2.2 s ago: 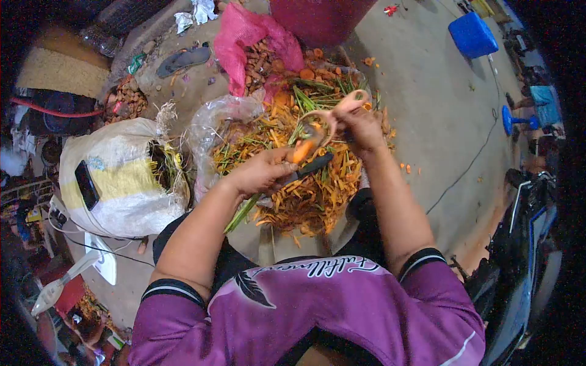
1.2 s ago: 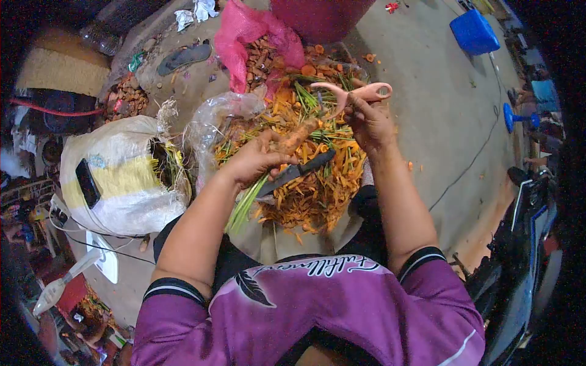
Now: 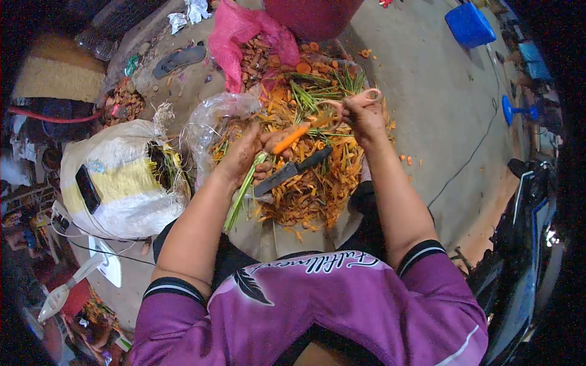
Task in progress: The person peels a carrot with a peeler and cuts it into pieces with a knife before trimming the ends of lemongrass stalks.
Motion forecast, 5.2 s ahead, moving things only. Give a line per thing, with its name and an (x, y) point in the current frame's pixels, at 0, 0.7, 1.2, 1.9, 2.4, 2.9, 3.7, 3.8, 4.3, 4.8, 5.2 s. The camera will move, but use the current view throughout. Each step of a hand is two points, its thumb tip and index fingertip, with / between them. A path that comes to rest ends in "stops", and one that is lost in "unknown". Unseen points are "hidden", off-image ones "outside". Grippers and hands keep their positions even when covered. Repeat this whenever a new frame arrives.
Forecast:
pink vegetable peeler: (350, 103) (356, 102) (344, 102) (308, 120) (345, 102) (343, 98) (316, 110) (300, 126) (353, 104) (341, 102) (306, 122)
peeled carrot with green stalks: (289, 139) (286, 135) (277, 135) (274, 141) (278, 135) (275, 139) (273, 144) (274, 146) (277, 141) (281, 149) (277, 146)
left hand: (258, 121)/(288, 136) (263, 126)/(287, 141) (267, 133)/(276, 143) (254, 118)/(282, 136) (266, 126)/(278, 143) (263, 127)/(281, 142) (268, 131)/(281, 145) (269, 131)/(284, 142) (270, 130)/(281, 142) (272, 134)/(286, 154) (263, 124)/(287, 140)
right hand: (344, 101)/(345, 100) (347, 99)/(349, 100) (338, 98)/(336, 97) (315, 111)/(311, 110) (345, 97)/(344, 98) (345, 92)/(342, 91) (323, 104)/(319, 104) (307, 118)/(302, 117) (350, 95)/(350, 96) (339, 96)/(335, 96) (309, 117)/(307, 115)

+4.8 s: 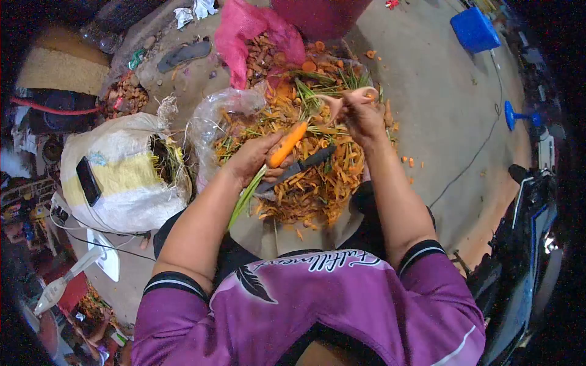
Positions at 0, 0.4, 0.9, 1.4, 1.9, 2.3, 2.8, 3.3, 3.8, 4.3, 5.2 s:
pink vegetable peeler: (348, 101) (313, 119) (337, 109) (302, 139) (265, 172) (286, 177) (353, 99) (334, 103) (313, 124) (320, 120) (362, 111)
peeled carrot with green stalks: (287, 145) (283, 142) (293, 132) (287, 129) (267, 130) (287, 121) (289, 114) (300, 134) (291, 144) (294, 141) (280, 131)
left hand: (279, 129)/(292, 150) (270, 119)/(293, 136) (286, 135)/(292, 138) (258, 128)/(262, 128) (254, 132)/(260, 138) (286, 140)/(291, 135) (280, 133)/(288, 129) (283, 144)/(301, 145) (286, 158)/(289, 158) (286, 163)/(291, 157) (275, 148)/(269, 135)
right hand: (346, 95)/(342, 95) (317, 114)/(314, 111) (330, 109)/(331, 112) (298, 126)/(297, 123) (269, 168)/(273, 164) (297, 182)/(288, 168) (356, 88)/(353, 82) (349, 92)/(342, 89) (322, 116)/(318, 110) (329, 111)/(328, 110) (361, 104)/(364, 105)

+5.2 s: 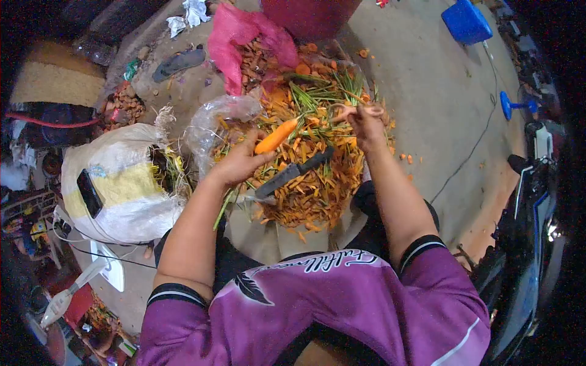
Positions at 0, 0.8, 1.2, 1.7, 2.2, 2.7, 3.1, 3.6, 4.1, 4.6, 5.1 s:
pink vegetable peeler: (357, 112) (336, 127) stops
large black-handled knife: (294, 171) (257, 174) (257, 201) (284, 134) (246, 116) (240, 121) (258, 123) (350, 114) (312, 119) (266, 113) (254, 114)
peeled carrot with green stalks: (277, 136) (241, 134) (254, 136) (241, 118) (258, 136) (256, 141) (246, 133) outside hidden hidden hidden
left hand: (273, 154)/(266, 141) (238, 146)/(232, 136) (247, 148)/(247, 135) (251, 110)/(250, 105) (251, 107)/(264, 107) (239, 113)/(259, 116) (231, 107)/(258, 106) unknown
right hand: (356, 105)/(359, 105) (292, 177)/(301, 177) (300, 191)/(311, 188) (311, 141)/(309, 138) (275, 146)/(289, 133) (264, 153)/(280, 139) (279, 149)/(287, 138) (325, 135)/(333, 122) (316, 141)/(325, 128) (300, 144)/(310, 130) (298, 149)/(307, 136)

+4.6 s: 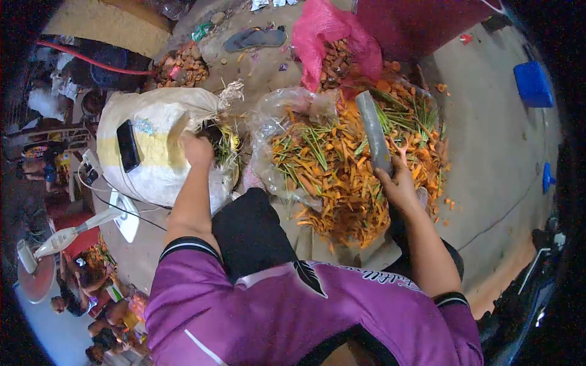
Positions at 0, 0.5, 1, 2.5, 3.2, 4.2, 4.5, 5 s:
large black-handled knife: (376, 142) (366, 147) (359, 149) (357, 153) (360, 154) stops
bunch of unpeeled carrots: hidden hidden hidden (219, 146) (227, 147) (286, 140) stops
left hand: (203, 139)/(196, 135) (205, 121)/(203, 121) (211, 130)/(210, 132) (226, 160)/(212, 150) (227, 154)/(221, 141) (224, 164)/(217, 165) (224, 161)/(220, 160) (291, 159)/(284, 168)
right hand: (377, 171)/(388, 158) (371, 173)/(381, 162) (364, 175)/(375, 167) (363, 179)/(374, 169) (366, 180)/(378, 169) (367, 181)/(378, 169) (366, 179)/(378, 169) (371, 179)/(380, 168)

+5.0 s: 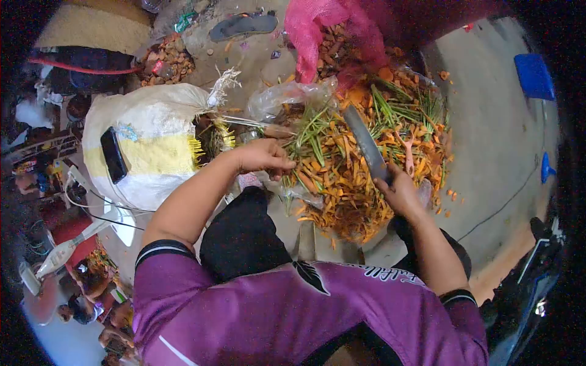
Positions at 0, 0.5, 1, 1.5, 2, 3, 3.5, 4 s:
large black-handled knife: (370, 152) (370, 151) (376, 155) (364, 160) stops
loose green stalk scraps: (280, 167) (277, 46) (263, 60) (253, 70) stops
left hand: (291, 164)/(283, 173) (353, 101)/(346, 85) (198, 107)/(187, 104) (190, 131)/(188, 127) (209, 176)/(209, 172) (215, 163)/(214, 161) (218, 143)/(217, 143) (207, 127)/(206, 126)

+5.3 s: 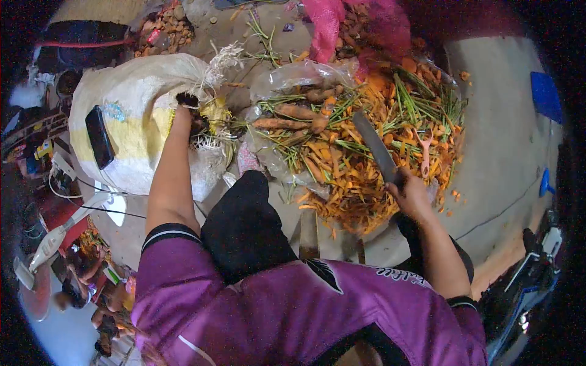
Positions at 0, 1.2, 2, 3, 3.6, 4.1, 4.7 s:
large black-handled knife: (379, 154) (392, 161) (389, 159) (389, 163) (417, 166) (403, 148) (399, 155)
stubby unpeeled carrot: (321, 120) (321, 120) (321, 120) (321, 120) (326, 114) (331, 110) (338, 121)
long unpeeled carrot with stalks: hidden (244, 134) (357, 131) stops
left hand: (188, 110)/(186, 117) (256, 142)/(252, 126) (200, 124)/(193, 121) (220, 154)/(216, 140) (352, 136)/(356, 115) (340, 128)/(319, 113) (347, 138)/(336, 110)
right hand: (390, 187)/(399, 172) (401, 192)/(410, 178) (400, 189)/(408, 179) (401, 196)/(409, 183) (421, 197)/(429, 183) (401, 177)/(410, 166) (423, 163)/(436, 155)

